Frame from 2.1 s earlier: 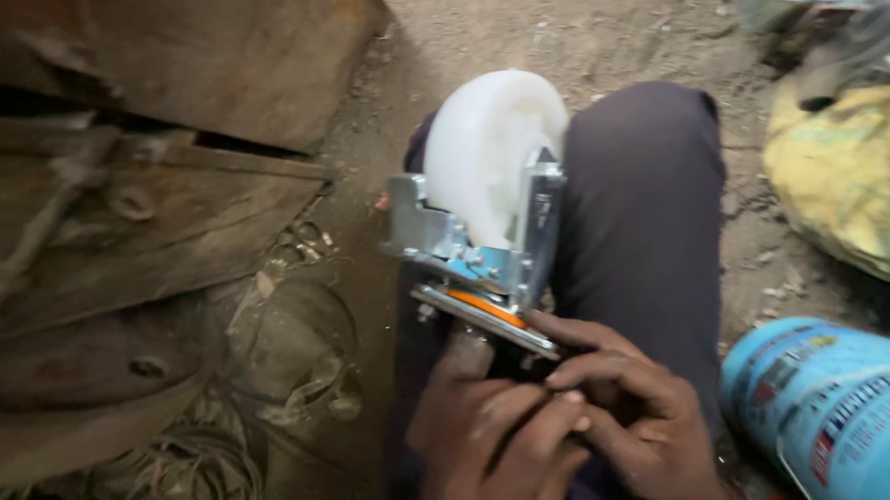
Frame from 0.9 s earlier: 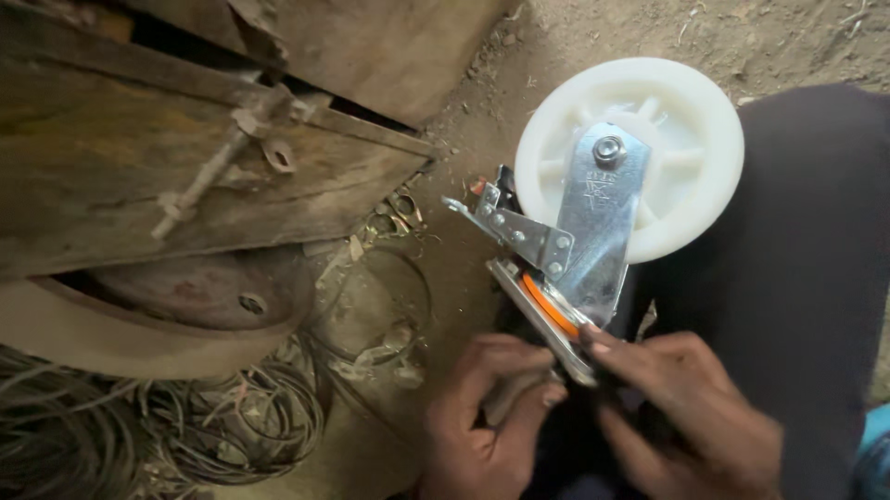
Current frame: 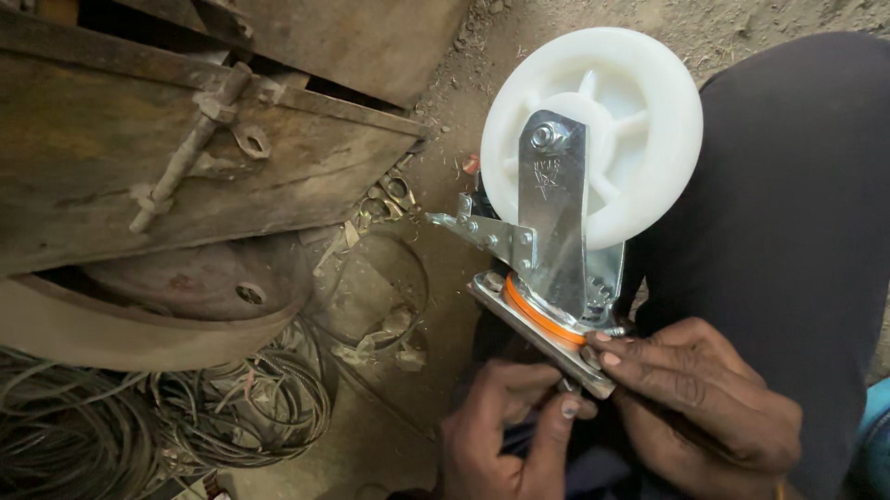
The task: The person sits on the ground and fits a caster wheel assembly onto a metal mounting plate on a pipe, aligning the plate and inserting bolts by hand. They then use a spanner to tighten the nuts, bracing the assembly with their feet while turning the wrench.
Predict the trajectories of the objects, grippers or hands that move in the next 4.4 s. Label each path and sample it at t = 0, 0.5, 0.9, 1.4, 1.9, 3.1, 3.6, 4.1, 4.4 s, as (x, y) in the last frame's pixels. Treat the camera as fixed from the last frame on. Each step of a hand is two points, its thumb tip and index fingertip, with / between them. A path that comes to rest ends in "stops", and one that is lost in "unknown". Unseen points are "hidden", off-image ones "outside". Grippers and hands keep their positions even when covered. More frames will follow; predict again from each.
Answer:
white caster wheel assembly with mounting plate and pipe: (563, 222) (562, 223) (563, 223) (560, 222) (556, 222) (554, 229) (558, 193) (736, 36) outside
left hand: (579, 405)/(553, 377) (543, 403)/(542, 372) (557, 400)/(552, 375) (564, 410)/(545, 393) (540, 454)/(533, 391) (453, 389)/(456, 364) (570, 334)/(544, 284) (672, 145)/(670, 167) (677, 94)/(663, 67)
right hand: (605, 372)/(614, 349) (610, 373)/(614, 347) (611, 373)/(614, 348) (606, 371)/(613, 350) (606, 377)/(613, 349) (616, 364)/(622, 341) (645, 349)/(623, 288) unknown

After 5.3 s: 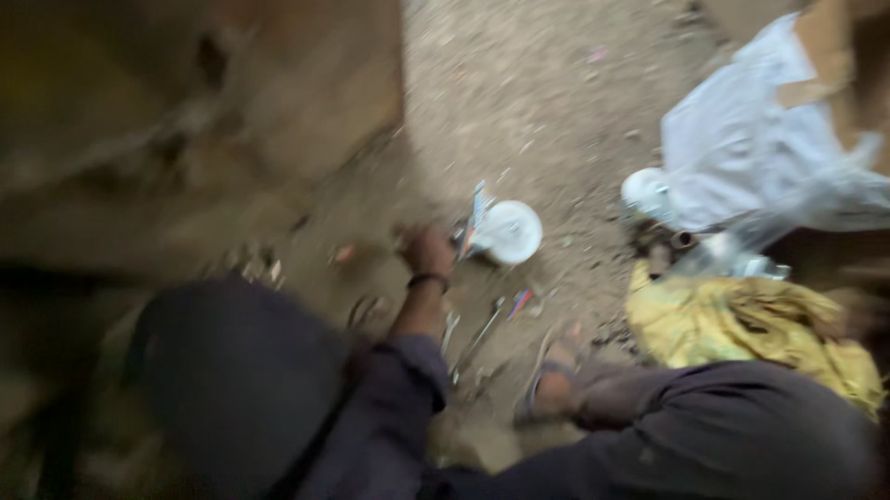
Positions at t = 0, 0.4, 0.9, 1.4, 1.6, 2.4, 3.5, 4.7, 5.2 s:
silver offset ring spanner: (449, 331) (450, 341) (451, 353) (452, 365) (465, 362) (458, 360) (432, 335) (432, 357) (432, 356)
steel spanner: (477, 340) (479, 332) (474, 357) (467, 334) (490, 327) (503, 344) (464, 330) (472, 363) (470, 337)
left hand: (450, 228)/(439, 227) (440, 295)/(442, 301) (430, 306)/(423, 313) (483, 334)/(468, 333) (475, 317)/(442, 311) (463, 367)/(453, 356) (432, 325)/(438, 353) stops
right hand: (642, 284)/(635, 276) (474, 227)/(475, 230) (476, 315)/(474, 321) (463, 294)/(452, 303) (484, 286)/(461, 290) (495, 317)/(490, 308) (464, 296)/(461, 282) (481, 344)/(476, 340) (472, 308)/(474, 284)

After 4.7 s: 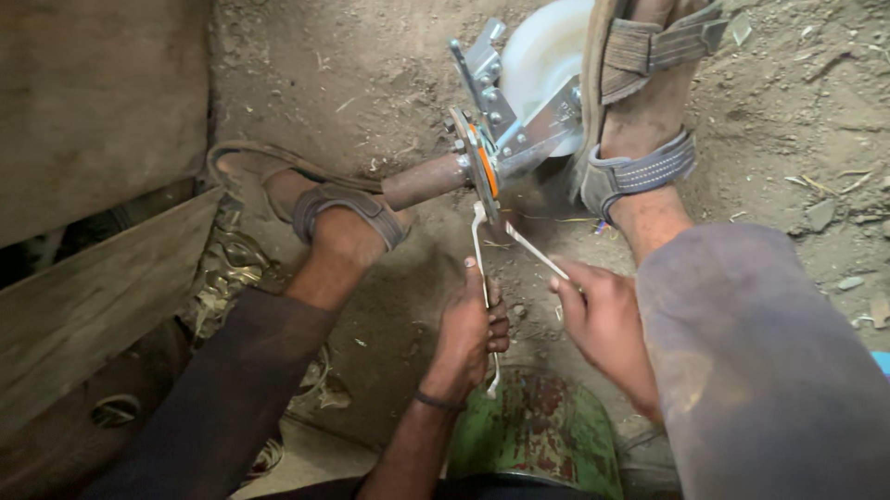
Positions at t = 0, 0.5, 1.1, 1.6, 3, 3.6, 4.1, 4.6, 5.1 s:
silver offset ring spanner: (485, 299) (485, 298) (483, 282) (474, 259) (445, 284) (491, 305) (479, 274) (466, 267) (466, 311)
steel spanner: (556, 269) (540, 252) (514, 247) (514, 245) stops
left hand: (468, 261)/(489, 300) (468, 261)/(490, 299) (480, 267)/(496, 281) (483, 242)/(473, 242) (463, 243)/(453, 248) (501, 278)/(500, 262) (486, 249)/(473, 244) (478, 253)/(467, 249) (475, 267)/(466, 255)
right hand: (549, 286)/(543, 271) (518, 243)/(516, 195) (499, 240)/(496, 193) (497, 233)/(489, 187) stops

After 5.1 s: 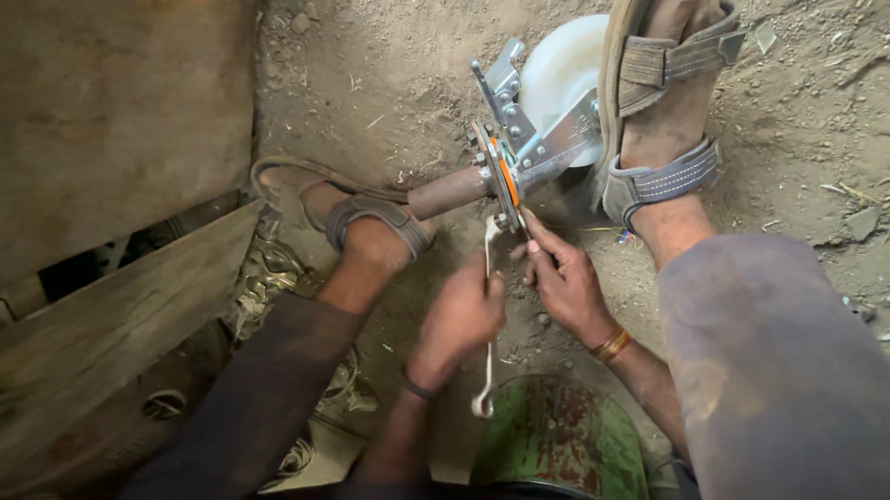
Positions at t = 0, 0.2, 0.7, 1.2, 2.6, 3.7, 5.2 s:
silver offset ring spanner: (489, 317) (488, 311) (512, 306) (500, 306) (519, 290) (507, 317) (528, 319)
steel spanner: (534, 247) (535, 248) (535, 246) (534, 254) (545, 264) (549, 251) (552, 254)
left hand: (498, 274)/(490, 262) (500, 283)/(509, 266) (515, 275)/(505, 258) (523, 292)/(521, 261) (547, 321)/(506, 278) (486, 250)/(507, 276) (538, 279)/(533, 256)
right hand: (519, 238)/(512, 193) (521, 237)/(516, 196) (515, 230)/(507, 196) (515, 224)/(503, 251) (532, 226)/(550, 275) (531, 225)/(528, 270) (533, 226)/(525, 259)

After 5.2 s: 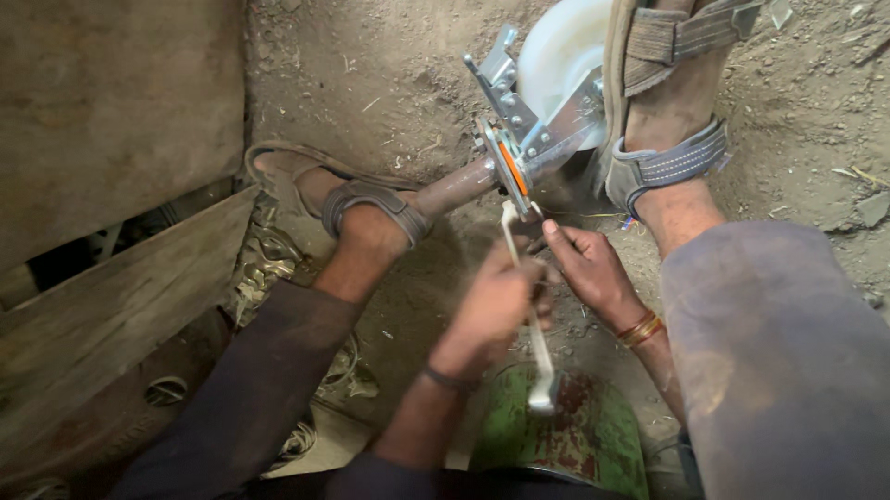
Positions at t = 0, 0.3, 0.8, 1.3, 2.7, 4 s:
silver offset ring spanner: (528, 306) (514, 308) (518, 308) (523, 307) (535, 304) (567, 269)
steel spanner: (553, 239) (554, 238) (555, 241) (554, 251) (552, 249) (583, 267)
left hand: (539, 264)/(535, 241) (530, 270)/(531, 245) (534, 267)/(528, 246) (540, 320)/(520, 269) (564, 312)/(550, 303) (473, 194)/(460, 164)
right hand: (534, 211)/(526, 244) (534, 209)/(534, 248) (537, 218)/(525, 242) (534, 234)/(533, 202) (542, 225)/(547, 265) (570, 249)/(551, 271)

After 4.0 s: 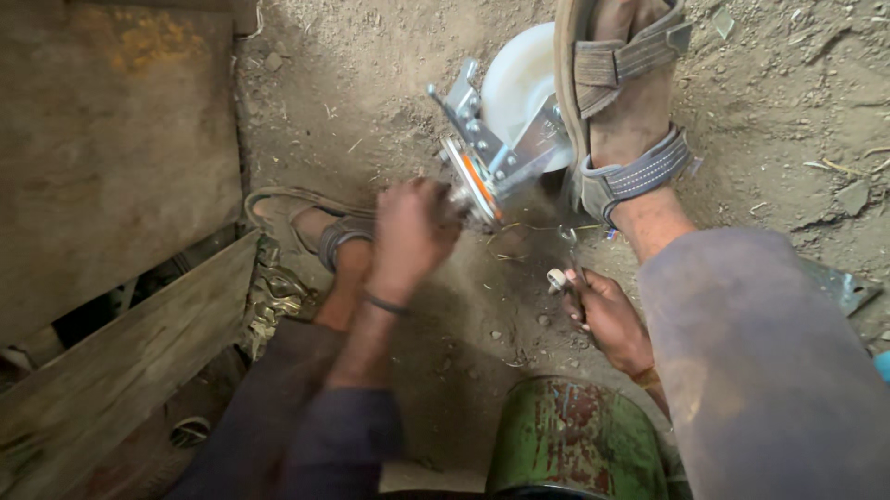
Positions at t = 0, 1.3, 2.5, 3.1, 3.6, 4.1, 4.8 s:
silver offset ring spanner: (559, 282) (485, 321) (500, 329) (509, 325) (498, 295) (477, 281) (484, 306)
steel spanner: (574, 278) (548, 289) (537, 261) stops
left hand: (461, 218)/(446, 191) (474, 278)/(482, 284) (496, 283)/(498, 275) (510, 264)/(496, 241) (489, 243)/(499, 249) (486, 236)/(485, 227) (493, 295)/(491, 278)
right hand: (559, 262)/(544, 285) (528, 300)/(528, 274) (524, 256)/(511, 208) (510, 243)/(508, 209) (512, 242)/(515, 214) (513, 243)/(511, 215) (528, 256)/(510, 210)

